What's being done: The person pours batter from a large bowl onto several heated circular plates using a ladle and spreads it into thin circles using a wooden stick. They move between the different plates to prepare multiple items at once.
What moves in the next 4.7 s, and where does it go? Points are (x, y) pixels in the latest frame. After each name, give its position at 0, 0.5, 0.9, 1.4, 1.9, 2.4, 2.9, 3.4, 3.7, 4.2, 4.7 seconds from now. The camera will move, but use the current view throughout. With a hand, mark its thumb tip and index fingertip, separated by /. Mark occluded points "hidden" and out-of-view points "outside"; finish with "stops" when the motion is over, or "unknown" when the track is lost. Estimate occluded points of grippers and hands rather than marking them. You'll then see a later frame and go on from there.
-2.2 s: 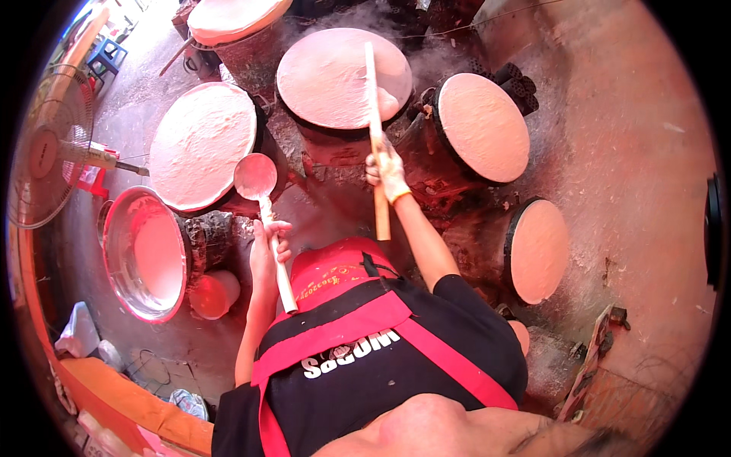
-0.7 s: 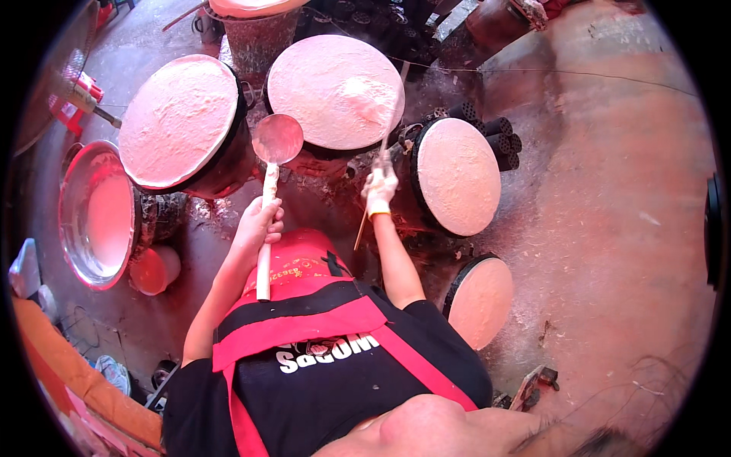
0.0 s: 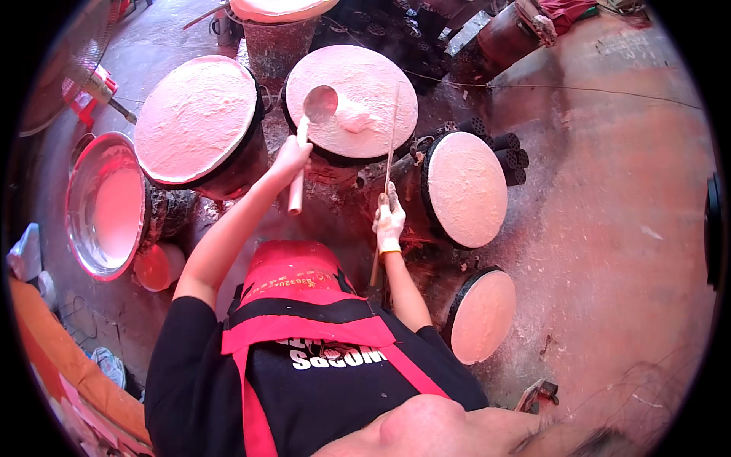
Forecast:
metal ladle with pale handle: (303, 135) (299, 147) (250, 228) (175, 300) (134, 264) (128, 228) (123, 228) (111, 251) (127, 247) (112, 214) (112, 214)
long flat wooden stick: (387, 183) (400, 170) (385, 182) (171, 195) (168, 110) outside (351, 6) (134, 134) (101, 168) (138, 186) (137, 192)
thin round pancake: (196, 119) (196, 119) (196, 119) (196, 119) (184, 118) outside outside stops
left hand: (310, 147)/(306, 148) (306, 153)/(307, 156) (257, 232)/(255, 236) (179, 298)/(183, 300) (136, 262)/(140, 264) (127, 232)/(131, 224) (118, 236)/(125, 223) (111, 250)/(113, 250) (127, 243)/(128, 239) (113, 215)/(113, 218) (113, 215)/(113, 215)
right hand: (378, 195)/(383, 184) (394, 167)/(393, 158) (381, 206)/(387, 191) (204, 196)/(199, 176) (164, 93)/(174, 89) outside (339, 5)/(339, 10) (135, 123)/(139, 125) (102, 154)/(105, 158) (142, 183)/(141, 176) (138, 193)/(142, 189)

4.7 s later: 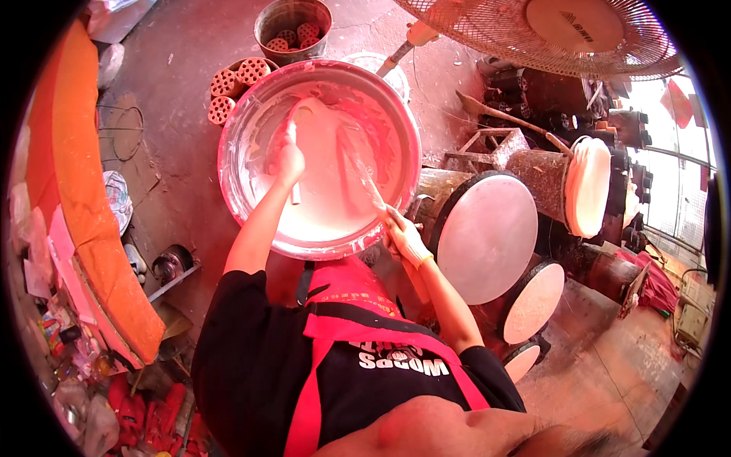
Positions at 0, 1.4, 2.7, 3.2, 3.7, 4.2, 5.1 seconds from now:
metal ladle with pale handle: (294, 143) (269, 204) (524, 273) (500, 252) (429, 258) (402, 245) (355, 243)
long flat wooden stick: (383, 211) (423, 296) (448, 320) (464, 257) (468, 260) (469, 252) (487, 289)
left hand: (295, 146)/(294, 146) (281, 214)/(275, 213) (519, 284)/(516, 275) (494, 262)/(487, 261) (421, 269)/(414, 271) (396, 255)/(391, 262) (359, 253)/(356, 256)
right hand: (389, 223)/(386, 210) (424, 305)/(434, 298) (413, 356)/(426, 350) (467, 264)/(473, 254) (454, 261)/(462, 258) (462, 250)/(470, 250) (480, 293)/(484, 284)

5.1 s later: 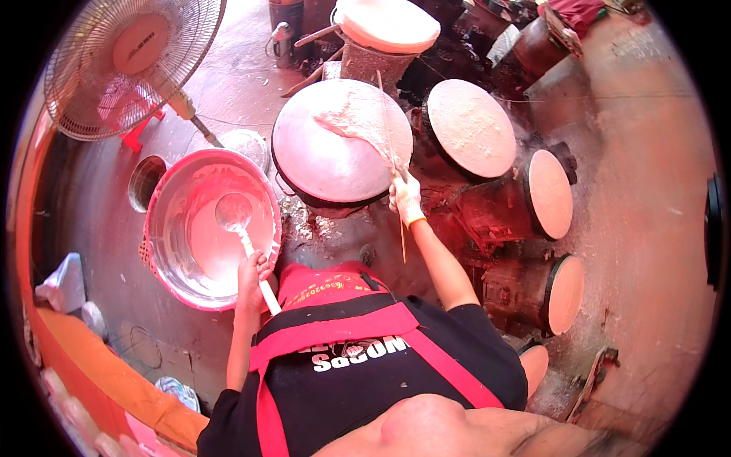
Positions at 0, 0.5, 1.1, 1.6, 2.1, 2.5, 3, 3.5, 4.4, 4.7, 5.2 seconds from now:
metal ladle with pale handle: (248, 246) (269, 256) (279, 294) (246, 264) (214, 314) (229, 300) (247, 293) (289, 273) (305, 255) (298, 226) (301, 200)
long flat wooden stick: (393, 166) (398, 146) (372, 168) (386, 214) (268, 172) (315, 219) (360, 215) (387, 190) (384, 204) (379, 216) (381, 213)
left hand: (259, 250)/(260, 253) (280, 260)/(282, 261) (290, 296)/(292, 299) (254, 272)/(254, 275) (225, 323)/(227, 318) (236, 309)/(238, 305) (255, 299)/(257, 295) (298, 282)/(299, 280) (313, 271)/(310, 274) (307, 235)/(305, 239) (308, 199)/(306, 204)
right hand: (389, 174)/(389, 166) (397, 151)/(391, 143) (403, 173)/(392, 170) (409, 245)/(403, 233) (271, 165)/(270, 168) (312, 223)/(319, 213) (357, 215)/(355, 214) (390, 198)/(385, 192) (376, 203)/(380, 191) (385, 227)/(384, 215) (379, 221)/(379, 206)

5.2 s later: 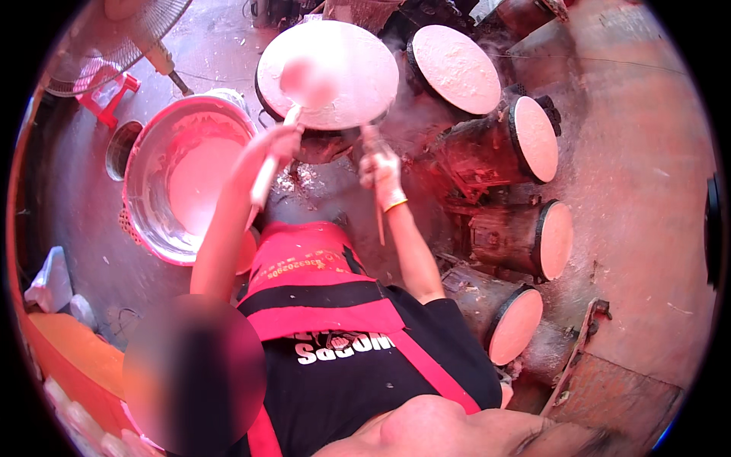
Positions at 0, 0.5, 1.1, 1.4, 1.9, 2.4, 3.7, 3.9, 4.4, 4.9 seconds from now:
metal ladle with pale handle: (288, 123) (244, 160) (299, 135) (333, 137) (352, 115) (370, 95) (505, 111) (505, 123) (546, 173) (570, 187)
long flat wooden stick: (369, 139) (367, 148) (395, 78) (392, 118) (398, 82) (392, 101) (457, 183) (441, 266) (518, 286) (552, 226)
left hand: (295, 122)/(293, 127) (255, 164)/(248, 168) (295, 142)/(307, 145) (330, 141)/(341, 143) unknown
right hand: (368, 147)/(367, 133) (361, 168)/(365, 157) (408, 107)/(410, 92) (405, 135)/(402, 117) (400, 101)/(403, 90) (394, 129)/(407, 114) (449, 213)/(452, 211) (429, 287)/(433, 284) (503, 291)/(498, 277) (544, 233)/(538, 237)

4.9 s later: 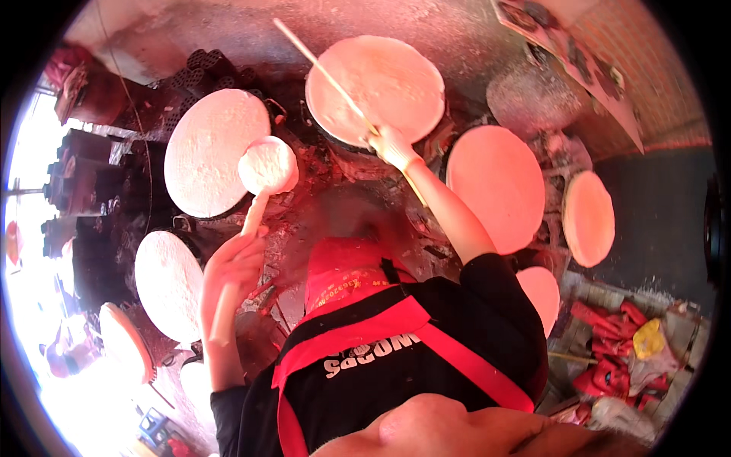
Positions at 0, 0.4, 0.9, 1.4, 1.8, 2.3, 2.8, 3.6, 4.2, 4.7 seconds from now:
metal ladle with pale handle: (251, 223) (200, 168) (249, 126) (300, 123) (335, 114) (375, 84) (397, 81) (340, 65) (269, 138) (260, 170)
long flat wooden stick: (354, 112) (294, 78) (452, 34) (654, 230) (589, 274) (579, 181) (462, 153) (405, 131) (401, 118) (420, 113)
thin round pancake: (375, 91) (380, 94) (424, 72) (617, 163) (590, 217) stops
left hand: (238, 235)/(262, 228) (203, 171)/(217, 164) (249, 128)/(257, 130) (286, 129)/(298, 126) (335, 123)/(344, 130) (371, 85)/(375, 93) (397, 90)/(395, 82) (342, 72)/(346, 75) (284, 154)/(279, 162) (279, 180)/(278, 184)
right hand: (363, 136)/(370, 142) (309, 95)/(323, 83) (444, 36)/(439, 39) (655, 217)/(651, 213) (585, 262)/(581, 264) (573, 208)/(565, 198) (469, 174)/(466, 160) (398, 137)/(406, 131) (397, 130)/(401, 122) (418, 117)/(418, 113)

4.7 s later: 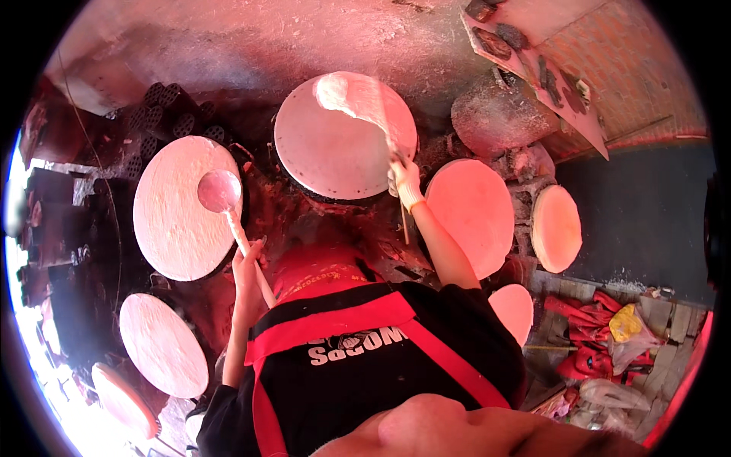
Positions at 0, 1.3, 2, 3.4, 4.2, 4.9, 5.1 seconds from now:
metal ladle with pale handle: (238, 232) (275, 269) (224, 291) (292, 276) (292, 258) (282, 235) (292, 190)
long flat wooden stick: (393, 154) (391, 180) (292, 174) (383, 196) (357, 190) (360, 208) (377, 216)
left hand: (258, 241)/(258, 244) (294, 278)/(296, 276) (241, 311)/(239, 301) (308, 293)/(311, 290) (305, 273)/(306, 271) (290, 242)/(288, 244) (301, 198)/(297, 199)
right hand: (391, 160)/(390, 154) (408, 193)/(398, 184) (292, 193)/(296, 179) (392, 214)/(386, 202) (354, 193)/(351, 182) (368, 229)/(367, 216) (370, 239)/(374, 226)

